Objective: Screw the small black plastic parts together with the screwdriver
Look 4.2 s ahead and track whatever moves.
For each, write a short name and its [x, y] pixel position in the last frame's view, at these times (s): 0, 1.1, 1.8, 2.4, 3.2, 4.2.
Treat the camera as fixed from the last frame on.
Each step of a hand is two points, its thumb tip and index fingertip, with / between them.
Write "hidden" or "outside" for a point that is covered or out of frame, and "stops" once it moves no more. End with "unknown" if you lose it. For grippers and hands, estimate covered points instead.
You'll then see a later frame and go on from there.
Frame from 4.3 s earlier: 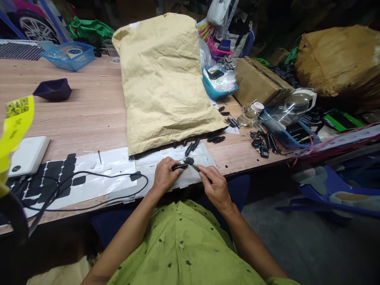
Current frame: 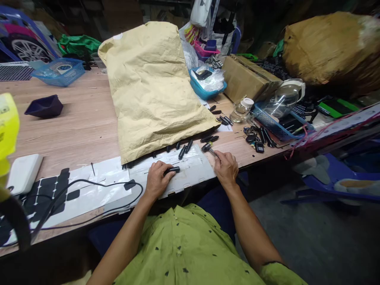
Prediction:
small mallet: [211, 151] [189, 172] [190, 171] [197, 167] [195, 168] [193, 168]
right hand: [217, 158]/[213, 152] [195, 179]/[186, 170] [197, 178]/[187, 169] [201, 174]/[194, 165] [199, 176]/[192, 168] [199, 175]/[190, 167]

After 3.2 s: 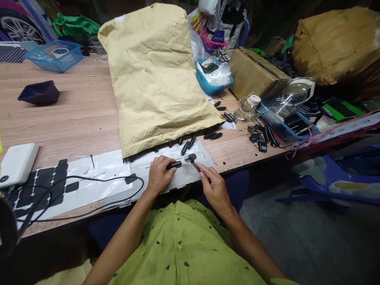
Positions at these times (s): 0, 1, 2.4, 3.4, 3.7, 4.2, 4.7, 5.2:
small mallet: [197, 165] [194, 164] [211, 153] [214, 155] [215, 154] [208, 156] [190, 164] [191, 163]
oblong black plastic part: [173, 165] [174, 166] [202, 152] [244, 123] stops
oblong black plastic part: [185, 147] [185, 147] [185, 147] [180, 155] [175, 163] stops
left hand: [173, 167]/[177, 162] [177, 166]/[178, 163] [200, 153]/[197, 151] [180, 156]/[180, 154] [174, 166]/[175, 160] [174, 164]/[175, 161] [177, 164]/[180, 160] [177, 163]/[179, 161]
right hand: [201, 172]/[194, 164] [200, 172]/[192, 163] [216, 160]/[210, 154] [218, 163]/[213, 155] [220, 161]/[215, 155] [214, 162]/[208, 155] [195, 170]/[187, 163] [197, 170]/[188, 162]

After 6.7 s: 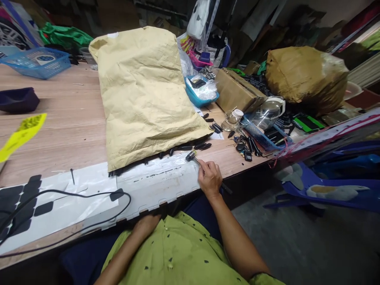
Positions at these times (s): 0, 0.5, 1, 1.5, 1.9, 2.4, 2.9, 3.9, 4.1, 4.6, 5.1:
small mallet: [196, 161] [196, 161] [195, 161] [195, 161] [174, 177] [178, 176] [193, 159] stops
oblong black plastic part: hidden hidden [168, 167] [166, 175] [162, 176] [164, 176] [163, 172] [158, 173] stops
right hand: [202, 166]/[196, 160] [201, 166]/[197, 161] [201, 166]/[196, 161] [201, 167]/[195, 162] [182, 182]/[173, 176] [186, 181]/[177, 175] [200, 164]/[193, 159] stops

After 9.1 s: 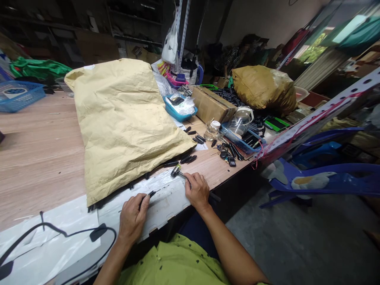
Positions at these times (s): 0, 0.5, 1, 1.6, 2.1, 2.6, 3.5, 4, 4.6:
small mallet: [181, 174] [181, 174] [181, 175] [181, 174] [183, 174] [182, 174] [181, 174] [181, 176] [173, 191]
oblong black plastic part: [149, 196] [149, 196] [152, 204] hidden hidden hidden hidden hidden hidden
oblong black plastic part: hidden hidden hidden hidden hidden hidden [147, 179] [157, 191] [156, 192]
left hand: [148, 196]/[148, 203] [148, 197]/[148, 203] [151, 208]/[154, 209] [167, 237]/[165, 241] unknown
right hand: [188, 179]/[183, 174] [188, 180]/[183, 174] [188, 179]/[183, 174] [187, 179]/[182, 174] [189, 179]/[184, 173] [188, 179]/[183, 173] [187, 180]/[182, 174] [187, 182]/[183, 180] [176, 198]/[168, 187]

